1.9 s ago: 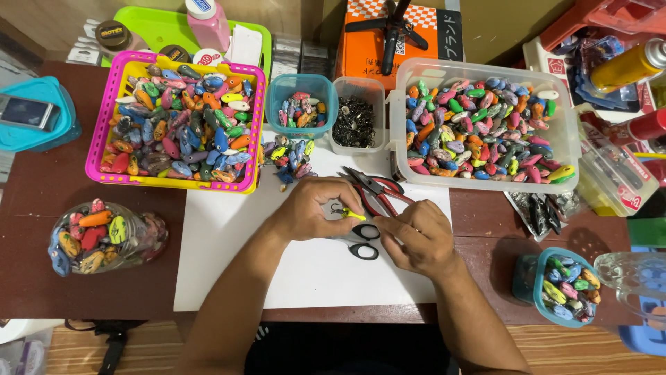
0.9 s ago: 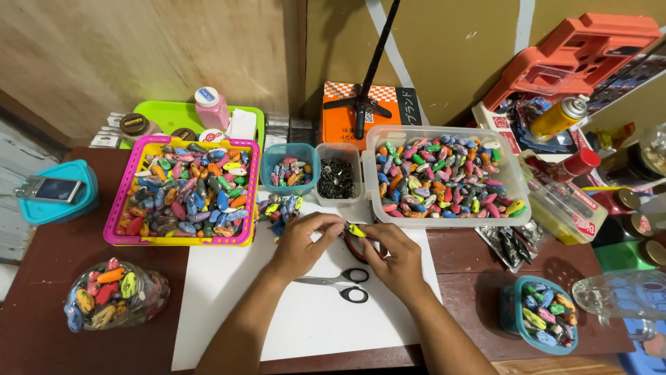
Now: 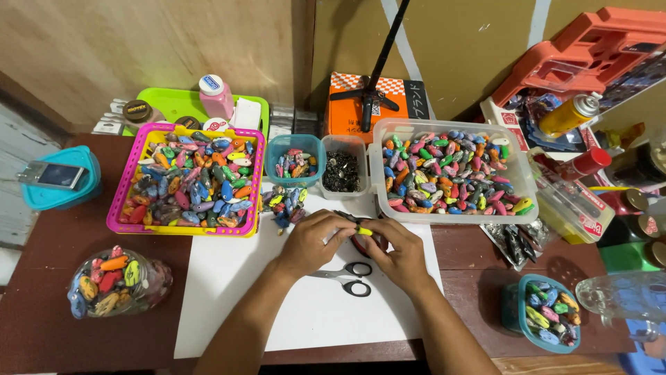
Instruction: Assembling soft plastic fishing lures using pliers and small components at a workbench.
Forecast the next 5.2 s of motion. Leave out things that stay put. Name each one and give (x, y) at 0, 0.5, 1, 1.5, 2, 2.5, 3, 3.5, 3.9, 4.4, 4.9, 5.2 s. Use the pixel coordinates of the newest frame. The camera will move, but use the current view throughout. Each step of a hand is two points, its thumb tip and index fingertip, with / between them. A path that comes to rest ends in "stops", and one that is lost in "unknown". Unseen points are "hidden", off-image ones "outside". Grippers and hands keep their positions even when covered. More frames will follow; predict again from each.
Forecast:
right hand: (362, 233)/(358, 224) (361, 235)/(359, 225) (364, 233)/(363, 221) (363, 233)/(364, 221) (363, 231)/(364, 221) (363, 233)/(361, 227) (363, 233)/(361, 225) (362, 234)/(360, 227) (362, 234)/(362, 223) (368, 235)/(367, 223) (380, 228)/(380, 226) (385, 226)/(385, 224)

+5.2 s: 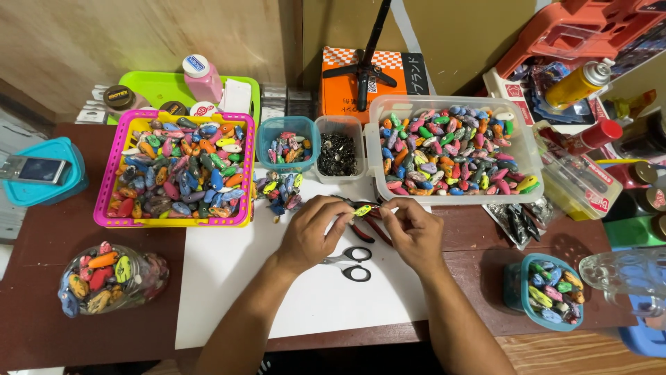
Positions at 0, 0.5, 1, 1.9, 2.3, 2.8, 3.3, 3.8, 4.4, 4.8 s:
yellow soft plastic lure: (363, 209) (365, 215) (350, 213) (350, 217) (328, 203) (339, 205) (348, 212) stops
left hand: (348, 213)/(352, 210) (361, 227)/(362, 210) (356, 219)/(348, 202) (355, 222)/(355, 206) (325, 194)/(329, 189) (335, 199)/(342, 193) (351, 211)/(351, 201) (345, 205)/(352, 196) (340, 207)/(347, 200) (346, 208)/(349, 196)
right hand: (385, 210)/(385, 208) (374, 206)/(372, 202) (365, 212)/(362, 206) (372, 215)/(367, 210) (347, 243)/(343, 233) (349, 225)/(345, 219) (358, 219)/(355, 215) (358, 221)/(360, 216) (350, 227)/(349, 222) (361, 219)/(358, 216)

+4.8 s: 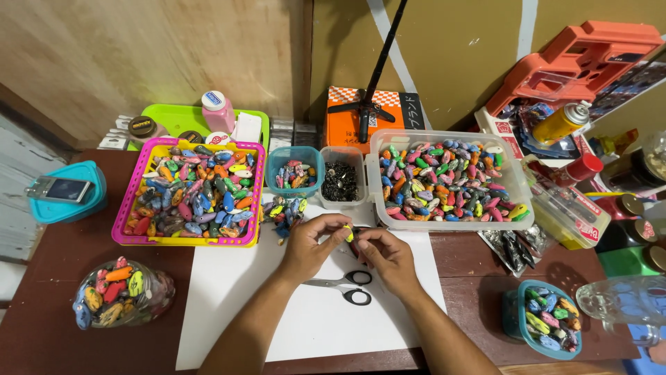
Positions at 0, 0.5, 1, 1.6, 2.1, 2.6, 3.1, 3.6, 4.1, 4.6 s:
left hand: (348, 230)/(351, 220) (352, 235)/(354, 231) (352, 240)/(358, 234) (353, 235)/(352, 238) (350, 232)/(349, 241) (349, 232)/(353, 229) (350, 242)/(356, 232) (348, 243)/(356, 227) (344, 239)/(350, 230) (345, 241)/(350, 231)
right hand: (362, 243)/(359, 240) (361, 243)/(358, 245) (362, 243)/(360, 244) (355, 250)/(353, 245) (354, 251)/(352, 241) (356, 249)/(356, 237) (360, 249)/(360, 237) (356, 252)/(360, 241) (352, 256)/(361, 241) (352, 258)/(358, 243)

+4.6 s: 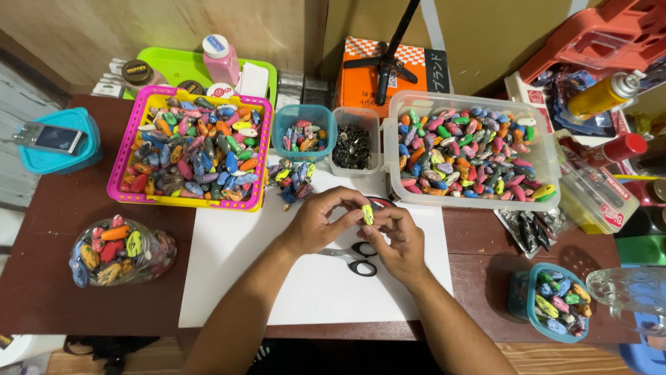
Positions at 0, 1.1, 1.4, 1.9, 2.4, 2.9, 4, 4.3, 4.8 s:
yellow soft plastic lure: (367, 214) (351, 188) (347, 189) (352, 196) (355, 200) (357, 205) (341, 211) stops
red-handled needle-nose pliers: hidden (377, 209) (377, 209) (377, 209) (401, 232) (409, 232) (400, 233) stops
left hand: (361, 212)/(366, 202) (359, 202)/(354, 176) (353, 200)/(353, 179) (358, 210)/(358, 181) (359, 212)/(364, 194) (364, 218)/(369, 200) (348, 223)/(351, 206) (349, 224)/(352, 206) (347, 227)/(349, 211)
right hand: (364, 229)/(373, 213) (367, 220)/(371, 210) (389, 220)/(387, 209) (391, 241)/(402, 218) (412, 245)/(411, 227) (413, 240)/(406, 228) (410, 241)/(404, 228) stops

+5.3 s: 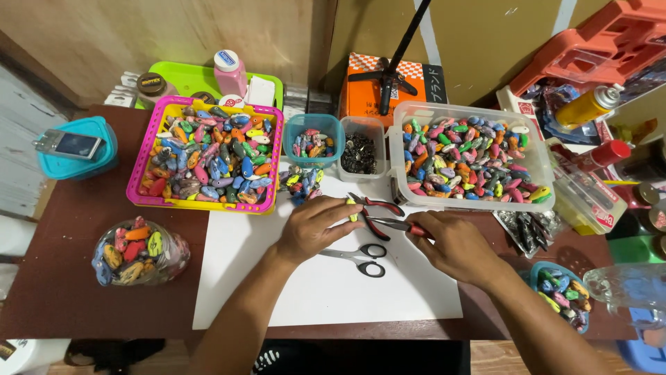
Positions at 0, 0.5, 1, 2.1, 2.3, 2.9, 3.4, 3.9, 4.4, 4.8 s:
yellow soft plastic lure: (352, 210) (354, 213) (355, 215) (354, 211) (348, 204) (356, 202) (361, 209) (364, 210) stops
red-handled needle-nose pliers: (407, 226) (403, 227) (401, 227) (400, 221) (404, 229) (385, 213) (383, 208) stops
left hand: (358, 224)/(361, 209) (359, 227)/(361, 211) (361, 226)/(363, 215) (363, 222)/(364, 210) (358, 219)/(358, 201) (352, 209)/(356, 189) (357, 210)/(360, 200) (360, 214)/(361, 202) (362, 217)/(369, 207) (357, 210)/(366, 201)
right hand: (416, 239)/(409, 225) (413, 236)/(407, 223) (412, 239)/(407, 224) (412, 222)/(416, 217) (413, 240)/(415, 226) (388, 229)/(399, 209) (387, 223)/(386, 210) (368, 219)/(368, 209) (369, 223)/(373, 210) (364, 230)/(374, 220)

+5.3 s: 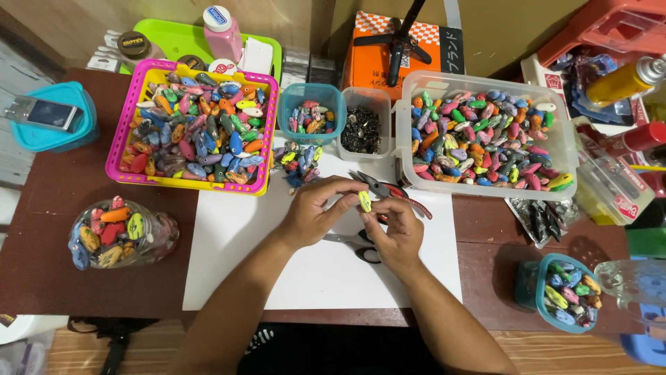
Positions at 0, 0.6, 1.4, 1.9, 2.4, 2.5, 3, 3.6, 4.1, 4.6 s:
left hand: (356, 196)/(366, 187) (357, 198)/(365, 190) (342, 187)/(356, 182) (354, 196)/(359, 185) (362, 204)/(361, 193) (361, 204)/(360, 193) (363, 204)/(360, 194) (360, 200)/(356, 200) (359, 204)/(362, 186) (360, 202)/(362, 189)
right hand: (364, 215)/(377, 205) (364, 216)/(376, 209) (359, 214)/(373, 206) (358, 214)/(372, 197) (363, 211)/(371, 195) (363, 212)/(372, 196) (364, 210)/(368, 198) (365, 207)/(375, 201) (418, 228)/(423, 201) (413, 233)/(421, 201)

